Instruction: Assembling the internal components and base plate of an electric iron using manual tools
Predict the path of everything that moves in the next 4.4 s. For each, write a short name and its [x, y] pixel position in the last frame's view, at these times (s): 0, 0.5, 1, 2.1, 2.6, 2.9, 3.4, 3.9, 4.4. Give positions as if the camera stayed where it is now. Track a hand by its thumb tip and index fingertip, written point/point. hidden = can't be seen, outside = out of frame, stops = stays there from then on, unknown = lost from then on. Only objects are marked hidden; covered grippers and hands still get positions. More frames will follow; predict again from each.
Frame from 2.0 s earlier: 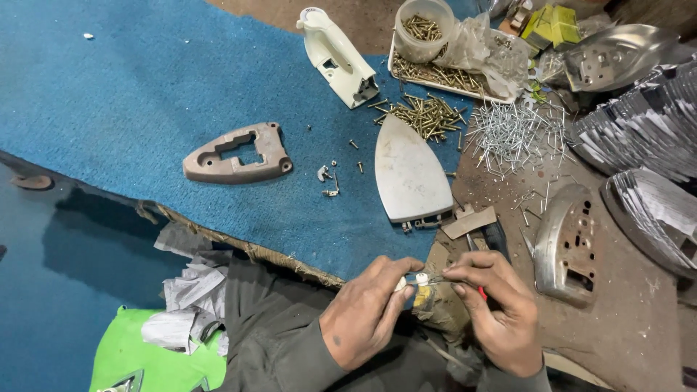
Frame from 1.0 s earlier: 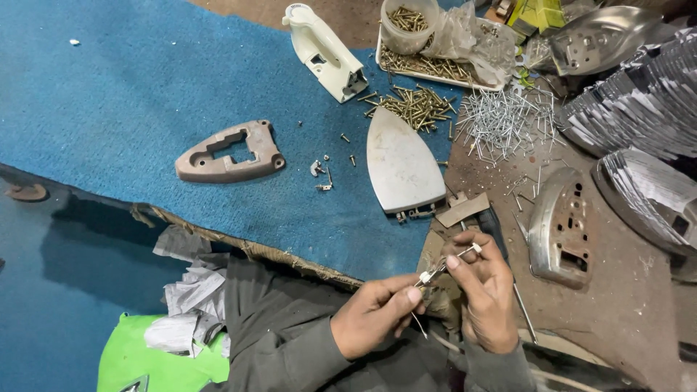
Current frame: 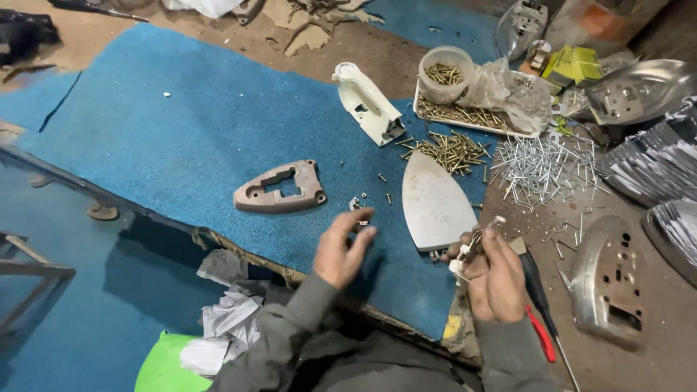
thermostat strip with white ceramic pieces: [470, 247] [363, 202] [373, 185] [382, 155] stops
small metal contact clips: [357, 208] [347, 204] [339, 201] hidden [344, 221] [351, 228] hidden hidden hidden
left hand: [374, 233]/[373, 210] [347, 203]/[347, 196] [332, 201]/[347, 187] [331, 206]/[341, 200] [341, 216]/[355, 212] [349, 227]/[360, 223] [322, 270]/[336, 266] [271, 310]/[275, 311] [231, 271]/[221, 256]
right hand: [484, 230]/[469, 231] [365, 217]/[371, 202] [369, 199]/[369, 192] [341, 197]/[340, 178] [375, 213]/[372, 200] [361, 231]/[354, 215] [328, 277]/[321, 269] [317, 277]/[317, 267] [341, 259]/[339, 253]

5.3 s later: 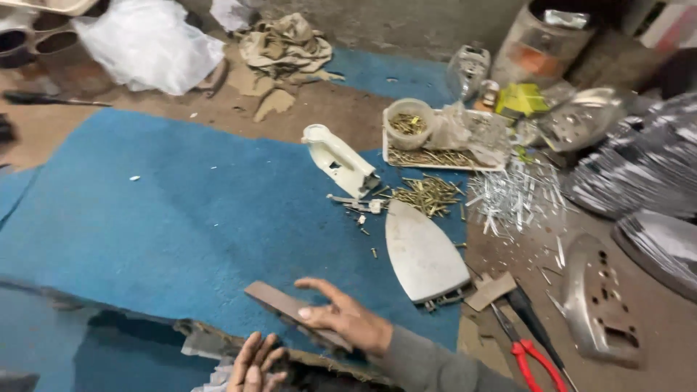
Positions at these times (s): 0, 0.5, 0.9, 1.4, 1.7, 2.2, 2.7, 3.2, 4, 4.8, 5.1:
brown cast pressure plate: [294, 313] [364, 354] [402, 331] [311, 351] [336, 336] [332, 343] [352, 355] [357, 328] [360, 325] [356, 328] [359, 315]
rusty steel iron cover shell: [601, 302] [601, 283] [478, 336] [373, 367] [365, 355] [355, 355] [356, 359] [362, 330] [363, 326] [360, 328] [362, 318]
tan cardboard strip: [490, 292] [490, 292] [490, 292] [490, 292] [490, 292] [490, 292] [490, 292] [487, 296] [341, 303] [338, 307] [344, 294]
left hand: [254, 356]/[257, 338] [332, 342]/[381, 320] [393, 319]/[401, 294] [301, 338]/[302, 315] [351, 334]/[303, 299] [347, 336]/[299, 305] [338, 348]/[297, 314] [326, 312]/[328, 312] [312, 318]/[343, 296] [311, 315]/[336, 296] [320, 294]/[338, 292]
right hand: [301, 309]/[296, 282] [568, 299]/[636, 275] [536, 341]/[472, 313] [402, 359]/[377, 334] [377, 360]/[363, 313] [371, 354]/[352, 321] [380, 335]/[346, 338] [498, 310]/[487, 269] [394, 269]/[391, 253] [376, 210]/[370, 207] [354, 228]/[349, 219]

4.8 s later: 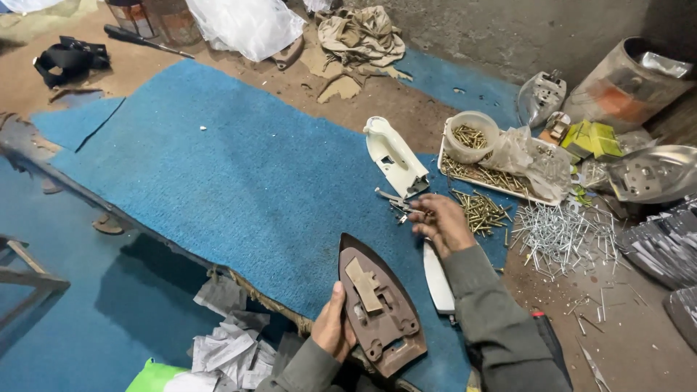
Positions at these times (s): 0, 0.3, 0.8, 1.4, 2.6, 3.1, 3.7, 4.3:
thermostat strip with white ceramic pieces: [401, 203] [401, 203] [401, 203] [401, 203] [401, 203] [401, 203] [400, 204] [426, 217]
brown cast pressure plate: [378, 307] [382, 296] [387, 284] [386, 283] [390, 283] hidden hidden hidden
rusty steel iron cover shell: [381, 308] [386, 300] [389, 287] [389, 287] [392, 286] [409, 349] stops
tan cardboard strip: [364, 284] [372, 275] [379, 260] [379, 259] [385, 263] hidden hidden hidden
light grey iron soleplate: [438, 278] [438, 278] [438, 278] [438, 278] [467, 269] [390, 286] stops
left hand: [340, 281]/[364, 274] [353, 265]/[367, 271] [358, 257]/[378, 260] [371, 251]/[382, 257] [360, 251]/[380, 255] [373, 272]/[380, 265] [365, 264]/[375, 259] [370, 257]/[380, 255]
right hand: [423, 204]/[418, 200] [395, 217]/[392, 208] [424, 196]/[423, 196] [387, 245]/[384, 239] [500, 278]/[501, 266] [442, 253]/[442, 240] [409, 218]/[415, 202] [440, 221]/[452, 214]

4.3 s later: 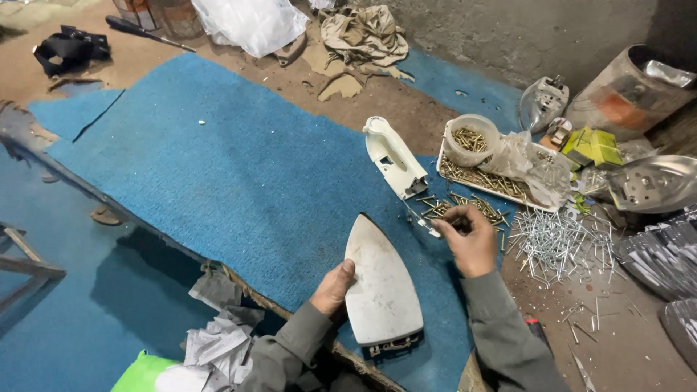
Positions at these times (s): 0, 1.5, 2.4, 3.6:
thermostat strip with white ceramic pieces: [420, 220] [422, 259] [383, 296] hidden
rusty steel iron cover shell: [397, 347] [384, 289] [382, 286] [360, 222]
light grey iron soleplate: [380, 283] [538, 307] [506, 280] [369, 295]
left hand: [363, 258]/[374, 256] [358, 264]/[368, 256] [349, 263]/[372, 257] [344, 269]/[364, 266]
right hand: [434, 224]/[446, 218] [464, 283]/[494, 257] [478, 308]/[523, 262] [370, 226]/[376, 229]

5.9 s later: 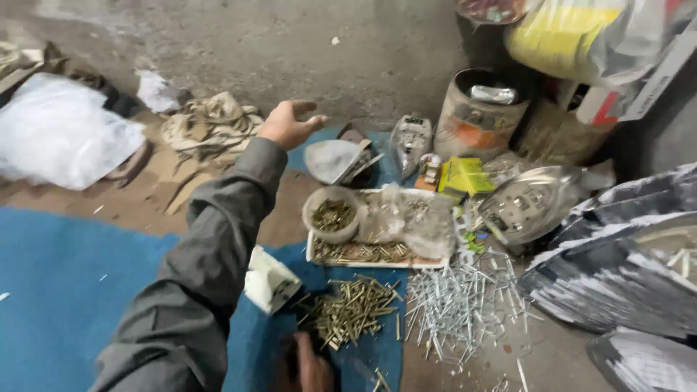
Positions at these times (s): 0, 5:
left hand: [329, 121]/[319, 109] [379, 166]/[374, 163]

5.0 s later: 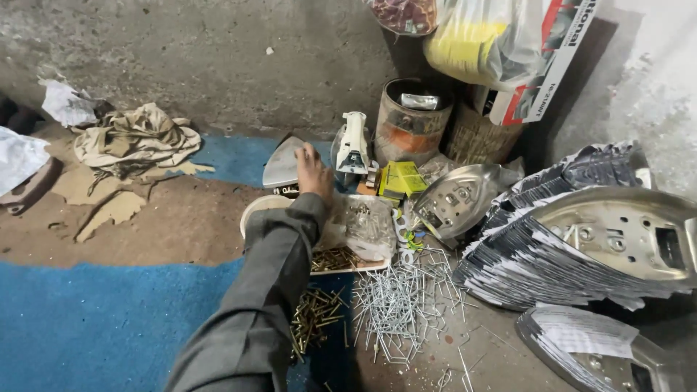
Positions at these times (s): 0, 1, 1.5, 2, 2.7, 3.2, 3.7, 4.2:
light grey iron soleplate: [285, 163] [284, 178] stops
left hand: [327, 176]/[322, 174] outside outside outside outside outside [187, 347]/[190, 333] [194, 345]/[189, 336]
right hand: [242, 379]/[244, 368] outside unknown

